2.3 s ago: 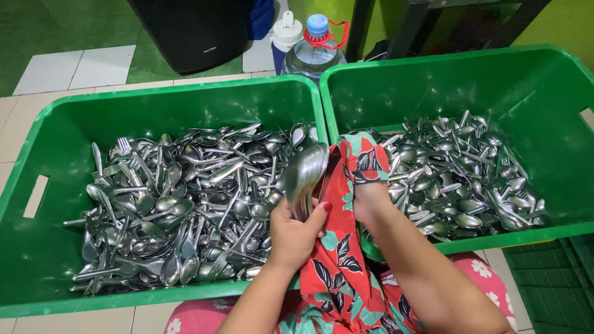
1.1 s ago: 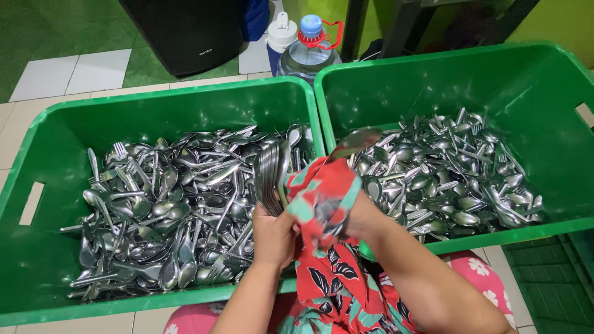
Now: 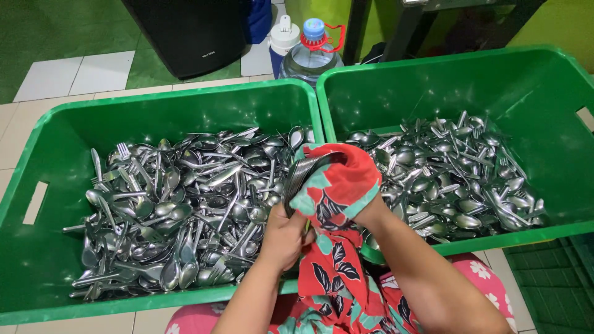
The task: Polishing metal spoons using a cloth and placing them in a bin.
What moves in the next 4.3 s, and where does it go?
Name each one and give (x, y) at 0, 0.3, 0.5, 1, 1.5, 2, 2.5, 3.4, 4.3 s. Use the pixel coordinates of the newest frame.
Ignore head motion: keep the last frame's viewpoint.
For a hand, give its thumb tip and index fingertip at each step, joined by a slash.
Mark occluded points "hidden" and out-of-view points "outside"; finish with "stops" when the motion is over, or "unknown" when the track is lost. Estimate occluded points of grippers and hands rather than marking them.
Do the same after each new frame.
stack of metal spoons: (297, 182) (297, 184) (290, 184) (290, 180) (275, 180) (301, 184) (284, 182) stops
metal spoon: hidden (334, 153) (331, 154) (326, 162) (318, 164) (327, 165) (321, 159) (325, 166) (349, 147)
left hand: (311, 204)/(316, 215) (316, 200)/(316, 209) (309, 201)/(307, 209) (311, 200)/(309, 209) (310, 197)/(302, 184) (320, 205)/(315, 217) (312, 196)/(309, 207) (311, 201)/(307, 197) (307, 198)/(306, 203)
right hand: (318, 173)/(310, 154) (320, 171)/(318, 149) (311, 177)/(309, 153) (314, 176)/(313, 145) (312, 180)/(310, 148) (321, 177)/(321, 160) (311, 168)/(307, 154) (329, 162)/(322, 158) (352, 160)/(332, 155)

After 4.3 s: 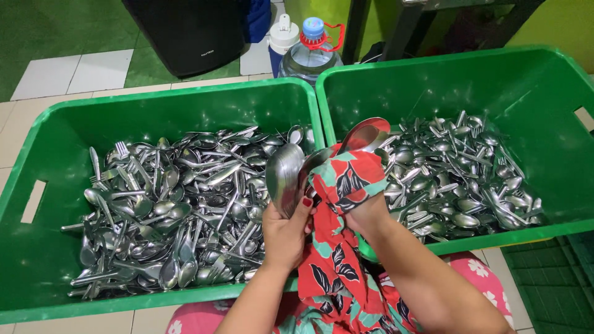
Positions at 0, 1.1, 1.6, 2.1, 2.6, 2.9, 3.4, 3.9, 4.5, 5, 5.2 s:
red floral cloth: (334, 227) (342, 218) (344, 221) (332, 228) (344, 220) (346, 220) (336, 226) (329, 230) (329, 229) (336, 221) (333, 226)
stack of metal spoons: (285, 180) (290, 182) (292, 182) (290, 182) (294, 182) (295, 183) (287, 181) (284, 179) (279, 179) (297, 187) (304, 193)
metal spoon: (349, 147) (322, 165) (320, 193) (334, 153) (329, 170) (324, 192) (339, 152) (336, 154) (333, 146) hidden hidden
left hand: (307, 198)/(306, 203) (311, 197)/(308, 202) (309, 204)/(308, 211) (313, 199)/(314, 199) (310, 206)/(308, 212) (314, 208)/(311, 212) (312, 203)/(306, 205) (300, 197)/(302, 190) (314, 189)/(303, 192) (294, 200)/(311, 218) (314, 211)/(321, 231)
right hand: (352, 159)/(332, 155) (343, 149)/(329, 143) (347, 146)/(336, 140) (328, 162)/(319, 154) (337, 158)/(347, 140) (340, 157)/(350, 145) (327, 165)/(329, 168) (329, 168)/(330, 171) (325, 167)/(329, 165) (324, 164)/(316, 161) (322, 163)/(309, 171)

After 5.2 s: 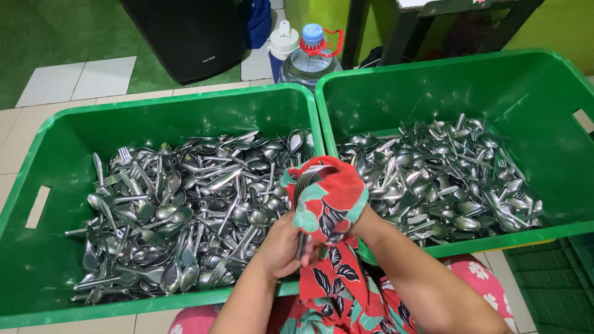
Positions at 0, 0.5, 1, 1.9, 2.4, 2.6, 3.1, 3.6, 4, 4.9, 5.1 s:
stack of metal spoons: (303, 195) (310, 180) (290, 183) (296, 187) (294, 191) (281, 192) (276, 182) (275, 180) (285, 174) (294, 184) (290, 185)
metal spoon: hidden hidden (334, 156) (319, 190) (332, 156) (319, 161) (343, 151) (338, 151) hidden hidden hidden
left hand: (313, 212)/(320, 233) (318, 214)/(320, 227) (306, 200)/(308, 210) (309, 200)/(308, 210) (306, 208)/(303, 201) (294, 208)/(288, 191) (295, 202)/(300, 210) (295, 197)/(294, 199) (286, 198)/(303, 205) (310, 200)/(310, 209) (307, 201)/(308, 211)
right hand: (320, 165)/(307, 173) (312, 189)/(308, 159) (320, 182)/(315, 156) (331, 176)/(329, 145) (307, 195)/(309, 162) (304, 202)/(305, 167) (329, 192)/(333, 155) (315, 200)/(320, 160) (320, 192)/(327, 150) (305, 174)/(314, 147) (303, 183)/(311, 157)

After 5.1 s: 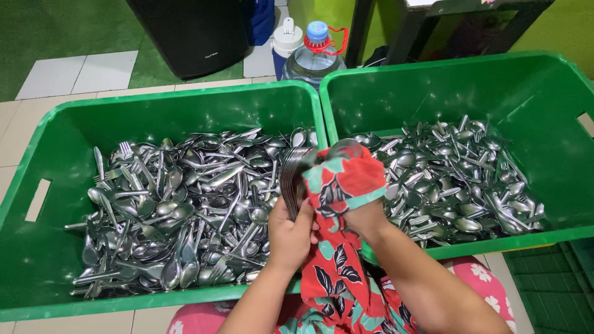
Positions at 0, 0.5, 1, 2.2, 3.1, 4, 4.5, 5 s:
stack of metal spoons: (293, 183) (295, 183) (303, 184) (278, 169) (280, 169) (301, 178) (299, 184) (290, 180)
metal spoon: (342, 152) (336, 158) (330, 178) (346, 173) hidden hidden hidden hidden
left hand: (310, 199)/(311, 209) (312, 200)/(312, 209) (318, 201)/(315, 210) (291, 194)/(298, 203) (288, 194)/(303, 205) (317, 207)/(317, 216) (320, 204)/(315, 215) (306, 203)/(306, 209)
right hand: (307, 181)/(316, 155) (316, 180)/(325, 150) (342, 171)/(353, 155) (340, 168)/(331, 164) (310, 190)/(313, 175) (314, 177)/(319, 144) (316, 169)/(321, 151) (312, 176)/(320, 155)

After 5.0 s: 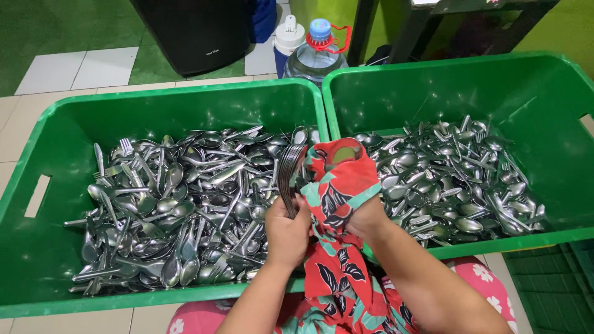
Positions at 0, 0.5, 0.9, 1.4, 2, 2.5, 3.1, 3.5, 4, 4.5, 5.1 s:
stack of metal spoons: (290, 179) (291, 179) (289, 181) (286, 181) (293, 179) (289, 179) (291, 173) (305, 173) (293, 182) (291, 180) (289, 178)
metal spoon: (340, 158) (323, 189) (322, 192) (337, 156) (359, 145) (354, 147) hidden hidden hidden hidden hidden
metal spoon: hidden hidden hidden hidden hidden hidden hidden hidden (340, 151) (338, 157) (318, 194)
left hand: (306, 202)/(306, 209) (314, 200)/(308, 210) (310, 199)/(305, 211) (302, 199)/(299, 210) (307, 199)/(304, 207) (294, 192)/(298, 207) (296, 200)/(312, 210) (315, 206)/(316, 225) (312, 200)/(311, 212) (308, 200)/(307, 209) (309, 197)/(305, 208)
right hand: (312, 175)/(321, 154) (331, 162)/(339, 142) (330, 174)/(335, 161) (328, 166)/(331, 177) (351, 158)/(351, 160) (340, 168)/(338, 158) (347, 167)/(340, 140) (317, 180)/(319, 144) (329, 170)/(325, 147) (325, 164)/(326, 142) (338, 159)/(349, 142)

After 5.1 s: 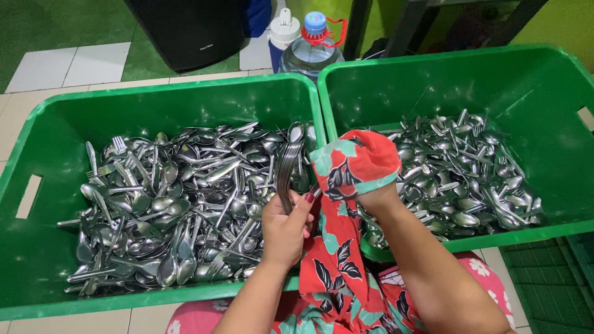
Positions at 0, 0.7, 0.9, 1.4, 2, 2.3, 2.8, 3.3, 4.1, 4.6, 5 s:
red floral cloth: (343, 218) (330, 219) (327, 227) (325, 229) (325, 231) (329, 211) (327, 184) (323, 181) (327, 182) (333, 170) (331, 188)
stack of metal spoons: (288, 176) (281, 174) (282, 174) (278, 175) (280, 177) (284, 164) (267, 131) (275, 135) (277, 127) (313, 132) (297, 146)
metal spoon: (317, 192) (326, 158) (327, 153) (321, 154) (336, 158) (349, 128) (348, 104) (333, 111) hidden hidden hidden
left hand: (308, 196)/(304, 207) (298, 195)/(297, 205) (297, 193)/(295, 205) (294, 194)/(293, 205) (291, 192)/(297, 202) (302, 182)/(298, 189) (296, 151)/(287, 157) (297, 157)/(290, 162) (279, 148)/(285, 160) (313, 168)/(315, 178) (311, 164)/(313, 172)
right hand: (337, 158)/(348, 140) (319, 162)/(315, 167) (316, 166)/(309, 164) (313, 165)/(307, 164) (312, 171)/(311, 171) (321, 145)/(320, 145) (320, 122)/(322, 123) (311, 133)/(315, 135) (324, 124)/(318, 127) (316, 123)/(312, 117) (331, 144)/(329, 133)

